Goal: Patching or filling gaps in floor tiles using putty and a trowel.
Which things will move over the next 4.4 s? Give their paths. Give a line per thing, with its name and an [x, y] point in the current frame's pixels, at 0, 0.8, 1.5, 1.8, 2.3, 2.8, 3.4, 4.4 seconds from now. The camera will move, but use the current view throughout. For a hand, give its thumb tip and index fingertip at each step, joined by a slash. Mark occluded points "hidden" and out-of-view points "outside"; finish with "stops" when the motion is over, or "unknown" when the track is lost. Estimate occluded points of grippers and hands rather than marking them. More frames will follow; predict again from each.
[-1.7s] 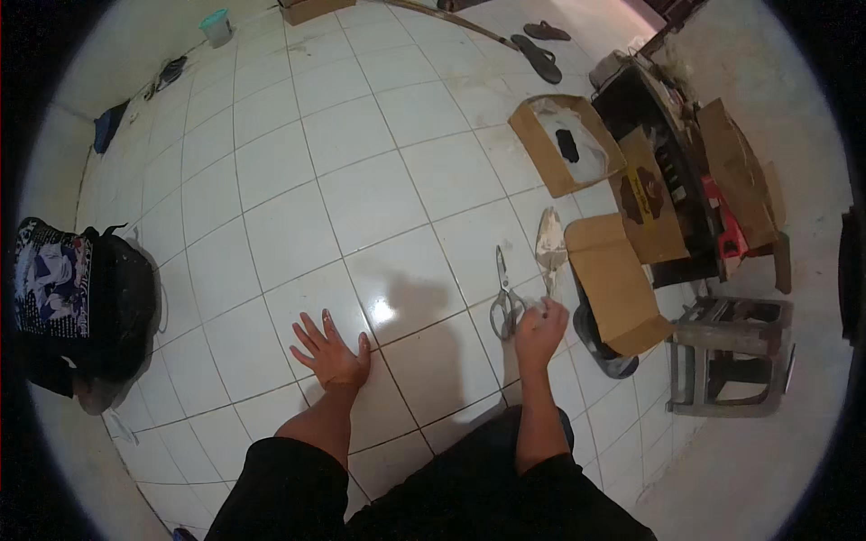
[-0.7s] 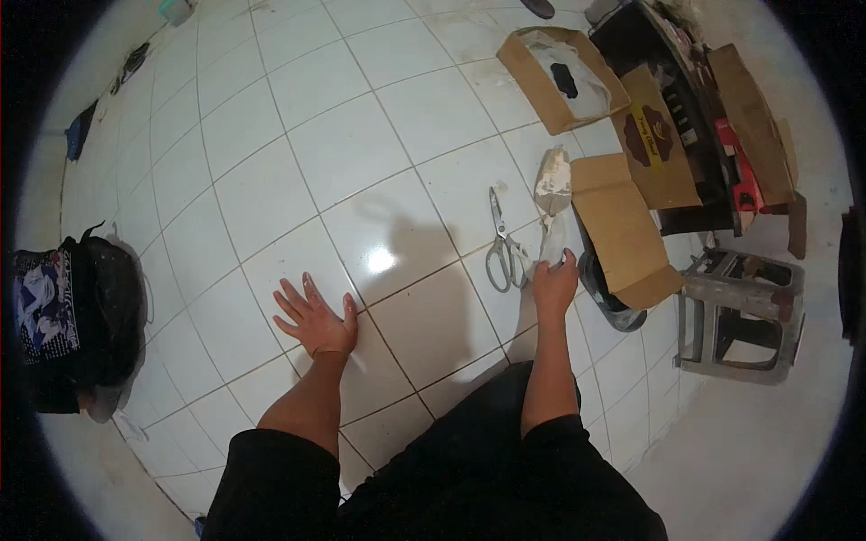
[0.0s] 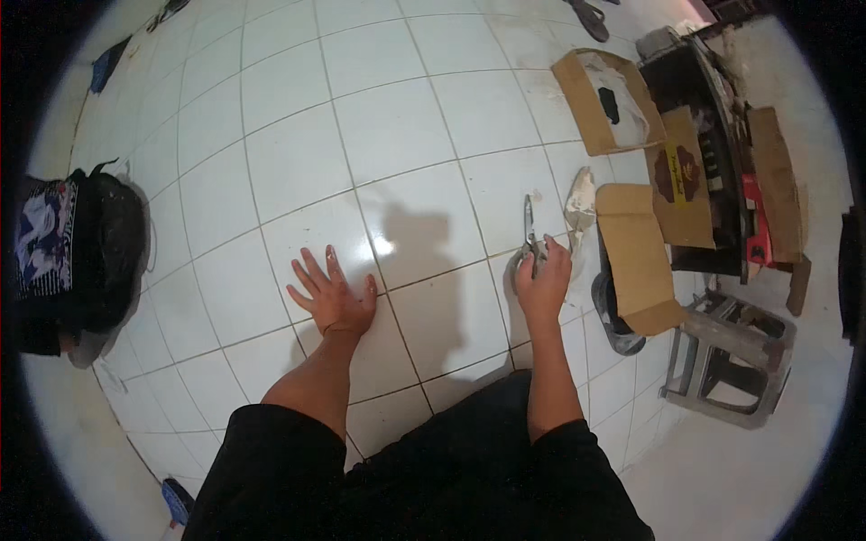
metal scissors: [530, 243] [492, 284] [406, 285] [406, 294] [409, 300] [405, 301] [461, 298] [427, 309]
right hand: [532, 256]/[548, 236] [493, 236]/[492, 228] [391, 281]/[387, 271] [389, 288]/[389, 281] [393, 293]/[392, 284] [387, 294]/[389, 285] [389, 295]/[383, 281] [410, 304]/[411, 296]

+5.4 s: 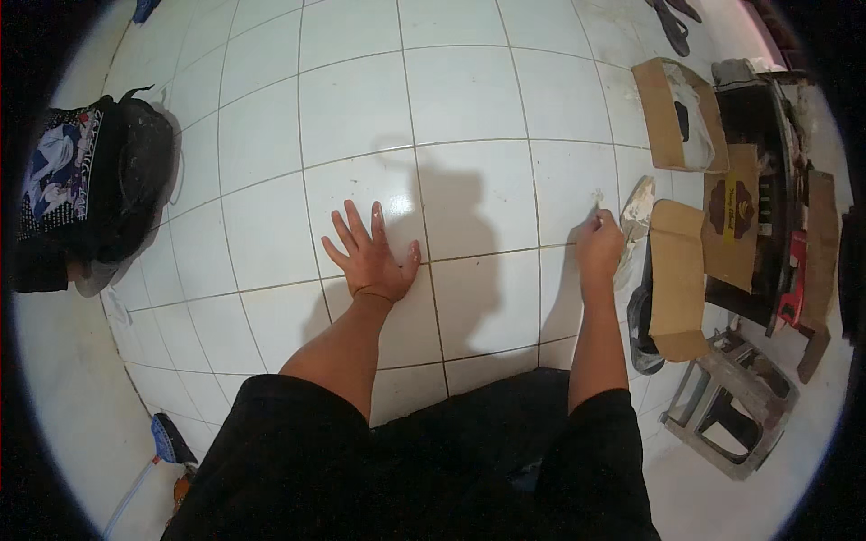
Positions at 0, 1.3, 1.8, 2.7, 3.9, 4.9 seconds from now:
metal scissors: [594, 227] [590, 275] [592, 269] [584, 268] [580, 270] [585, 265]

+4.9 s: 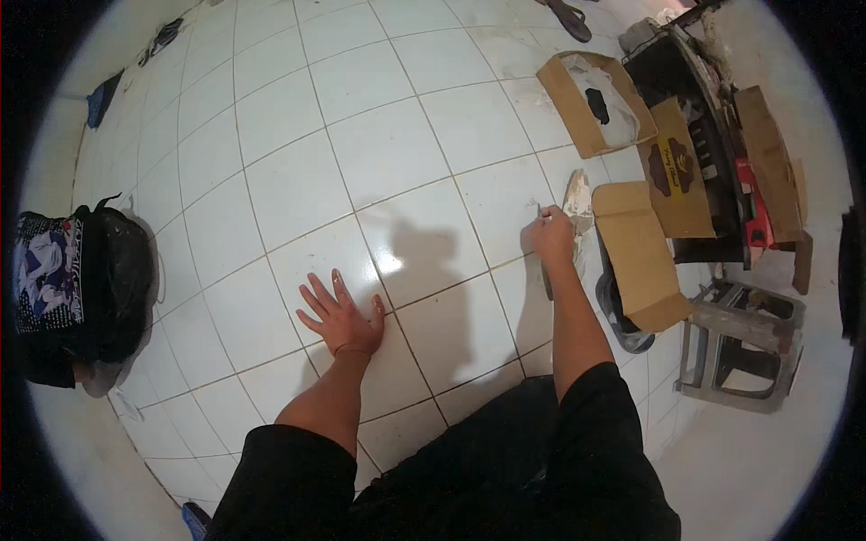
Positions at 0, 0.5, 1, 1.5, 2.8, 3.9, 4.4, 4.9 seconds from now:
metal scissors: [545, 272] [545, 272] [540, 276] [545, 274] [549, 268] [543, 209] [537, 209] [505, 262]
right hand: [538, 222]/[539, 216] [536, 220]/[537, 216] [535, 223]/[534, 218] [536, 220]/[536, 214] [539, 218]/[539, 215] [539, 210]/[538, 206] [535, 213]/[538, 208] [507, 252]/[513, 238]

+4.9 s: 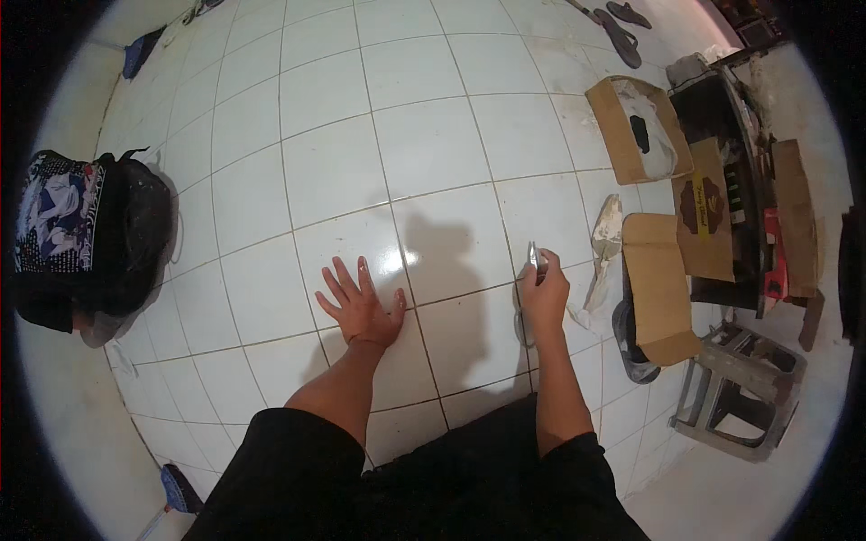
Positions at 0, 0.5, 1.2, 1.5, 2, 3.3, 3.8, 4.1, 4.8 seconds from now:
metal scissors: [533, 277] [528, 290] [519, 342] [489, 372] [474, 361] [478, 347] [477, 356] [477, 356] [554, 270]
right hand: [534, 267]/[541, 254] [537, 242]/[552, 229] [543, 294]/[544, 295] [524, 335]/[524, 335] [518, 331]/[518, 333] [526, 333]/[520, 340] [561, 270]/[562, 266] [535, 306]/[542, 313] [544, 259]/[551, 252]

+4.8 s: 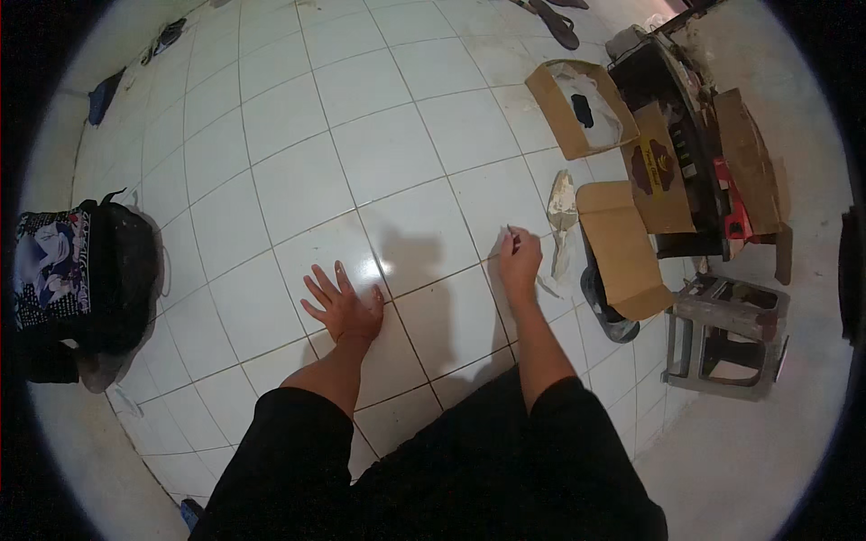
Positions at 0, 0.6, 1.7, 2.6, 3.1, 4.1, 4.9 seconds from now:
metal scissors: [514, 245] [518, 228] [527, 220] [534, 214] [534, 212] [533, 209] [527, 206]
right hand: [506, 237]/[512, 230] [517, 223]/[518, 220] [522, 218]/[523, 214] [527, 212]/[526, 210] [527, 209]/[527, 207] [526, 207]/[524, 206] [521, 203]/[520, 203]

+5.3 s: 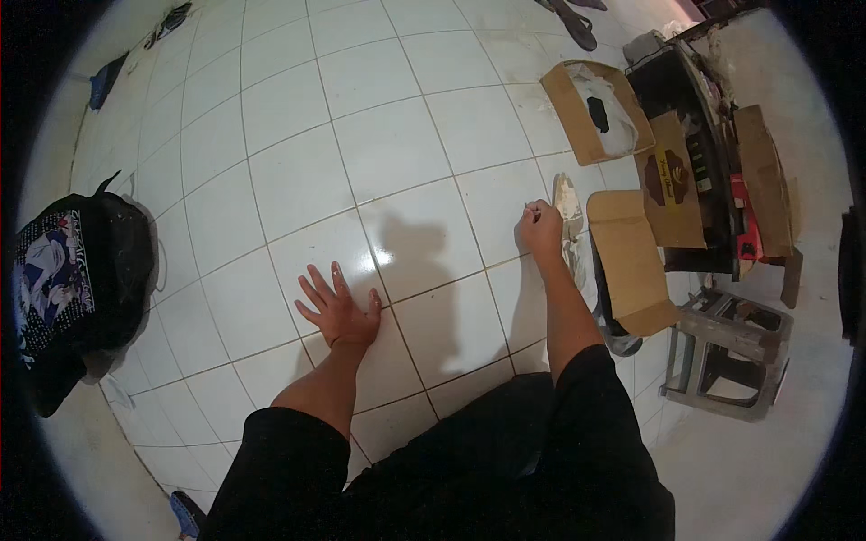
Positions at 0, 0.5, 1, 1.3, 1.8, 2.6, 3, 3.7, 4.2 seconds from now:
metal scissors: [534, 215] [538, 217] [535, 217] [530, 221] [533, 218] [537, 218] [525, 226] [483, 322] [489, 312]
right hand: [529, 209]/[529, 208] [533, 211]/[532, 210] [528, 211]/[528, 209] [524, 215]/[524, 211] [525, 216]/[524, 211] [526, 214]/[526, 209] [522, 219]/[523, 213] [500, 277]/[489, 269] [499, 264]/[493, 263]

